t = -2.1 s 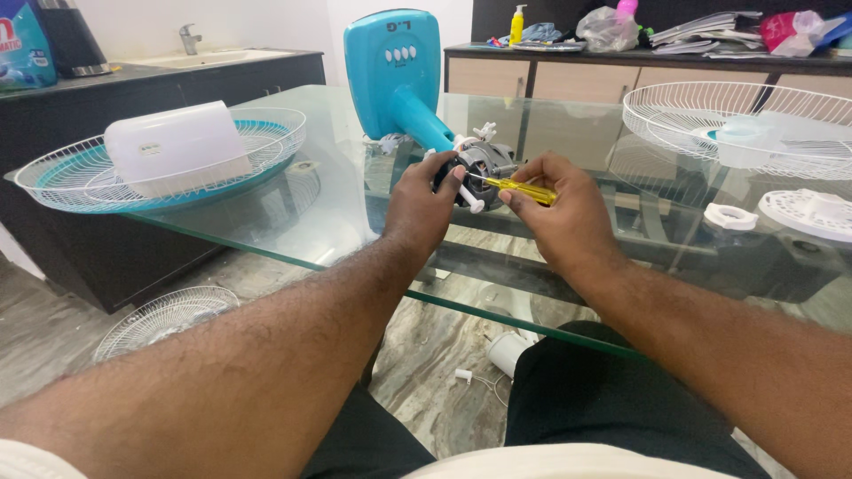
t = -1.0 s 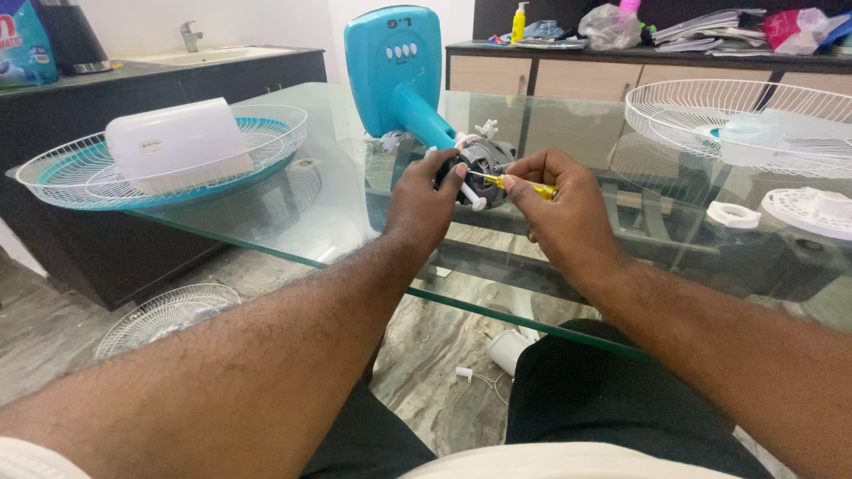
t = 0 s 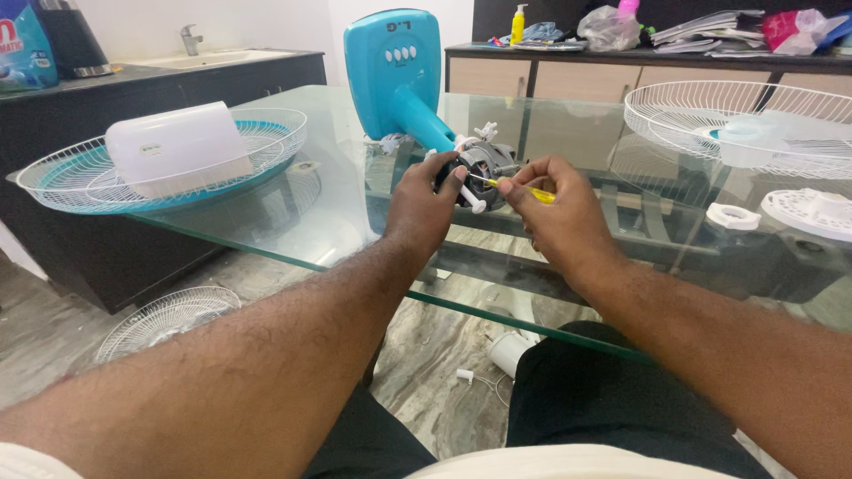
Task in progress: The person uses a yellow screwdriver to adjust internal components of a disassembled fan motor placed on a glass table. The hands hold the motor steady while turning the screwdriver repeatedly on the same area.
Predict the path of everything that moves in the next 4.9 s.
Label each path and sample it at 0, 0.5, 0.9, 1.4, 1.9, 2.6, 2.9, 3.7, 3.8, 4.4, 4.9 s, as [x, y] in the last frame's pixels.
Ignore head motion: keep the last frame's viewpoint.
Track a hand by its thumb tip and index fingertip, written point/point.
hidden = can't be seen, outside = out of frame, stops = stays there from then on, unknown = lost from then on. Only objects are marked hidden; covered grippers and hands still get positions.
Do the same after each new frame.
right hand: [506, 191]/[521, 191] [510, 185]/[512, 211] [510, 183]/[512, 193] [508, 176]/[505, 204] [500, 195]/[512, 188] [515, 177]/[519, 210] [503, 194]/[520, 190] [535, 175]/[521, 213] [531, 174]/[519, 211] [509, 187]/[510, 219] [518, 184]/[514, 216]

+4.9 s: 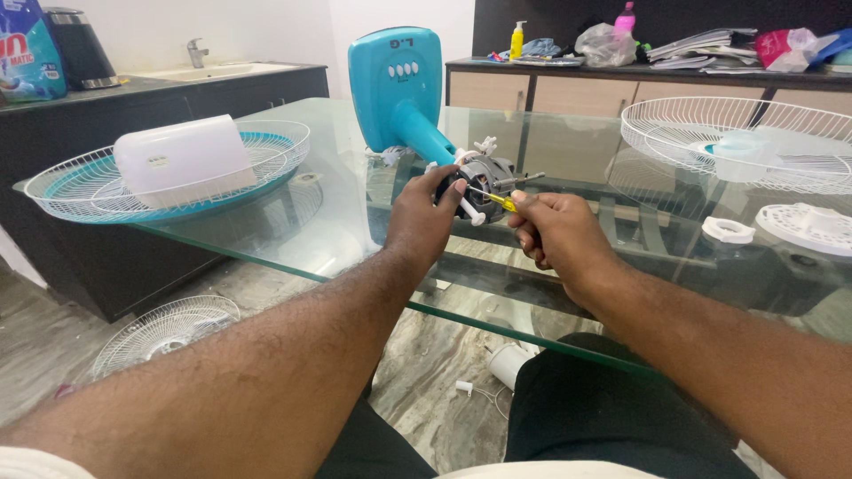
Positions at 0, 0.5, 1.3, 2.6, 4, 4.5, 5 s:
right hand: [518, 195]/[514, 226] [509, 209]/[515, 218] [511, 196]/[508, 219] [519, 195]/[517, 219] [514, 195]/[520, 219] [508, 206]/[522, 201] [508, 208]/[523, 201]

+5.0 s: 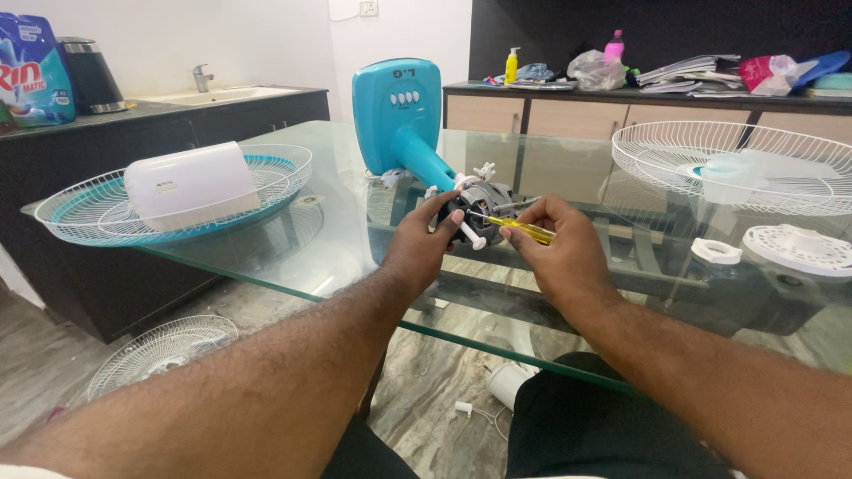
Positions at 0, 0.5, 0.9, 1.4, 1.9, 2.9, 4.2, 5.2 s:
right hand: [502, 232]/[517, 226] [515, 215]/[520, 246] [497, 225]/[516, 225] [523, 203]/[515, 241] [514, 226]/[501, 261] [511, 232]/[508, 248] [518, 225]/[523, 239] [527, 217]/[519, 250]

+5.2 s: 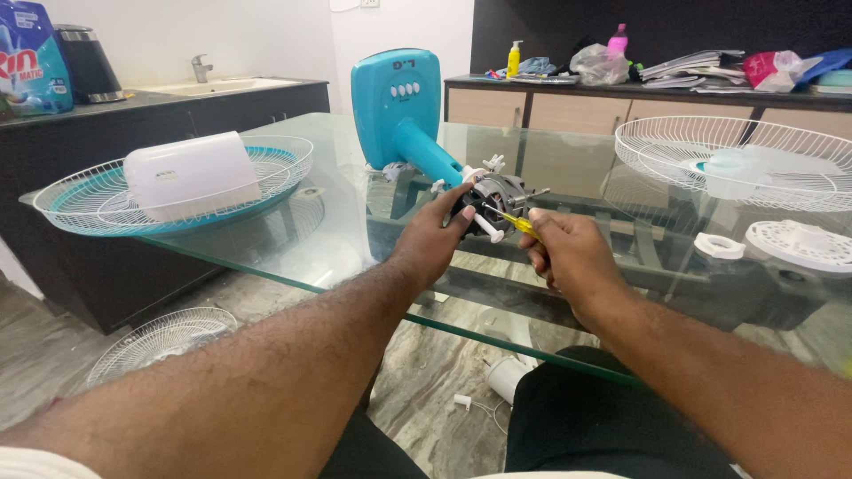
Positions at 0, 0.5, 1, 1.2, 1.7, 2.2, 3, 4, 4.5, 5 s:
right hand: [534, 211]/[525, 244] [522, 222]/[527, 223] [532, 214]/[532, 233] [527, 214]/[528, 219] [533, 213]/[536, 240] [540, 206]/[536, 231] [523, 225]/[533, 229] [534, 209]/[525, 229] [517, 223]/[514, 217] [517, 228]/[522, 218]

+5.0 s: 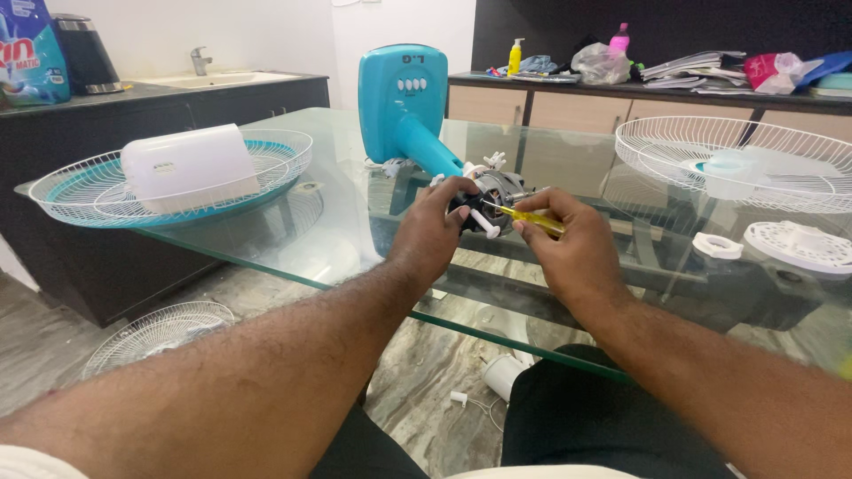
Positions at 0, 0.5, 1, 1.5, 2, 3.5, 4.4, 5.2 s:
yellow screwdriver: [523, 217] [518, 220] [522, 221] [527, 218] [522, 222] [512, 189] [506, 186] [541, 190]
right hand: [515, 226]/[520, 216] [524, 217]/[527, 220] [532, 197]/[520, 238] [512, 222]/[525, 215] [515, 231]/[517, 224] [488, 203]/[497, 210] [488, 207]/[495, 207] [521, 188]/[517, 213]

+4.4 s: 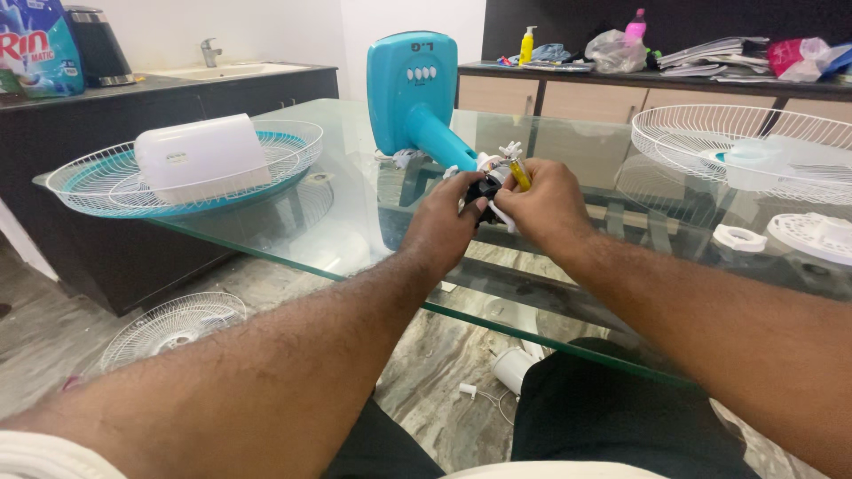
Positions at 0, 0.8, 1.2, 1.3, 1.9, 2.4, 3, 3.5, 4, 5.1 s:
yellow screwdriver: [519, 174] [556, 179] [563, 195] [548, 206] stops
right hand: [501, 196]/[508, 196] [535, 177]/[530, 202] [572, 180]/[563, 197] [560, 206]/[549, 204] [563, 212]/[552, 227] [565, 210]/[553, 222] [564, 215]/[552, 216] [548, 210]/[543, 224] [543, 208]/[552, 228] [550, 199]/[548, 226]

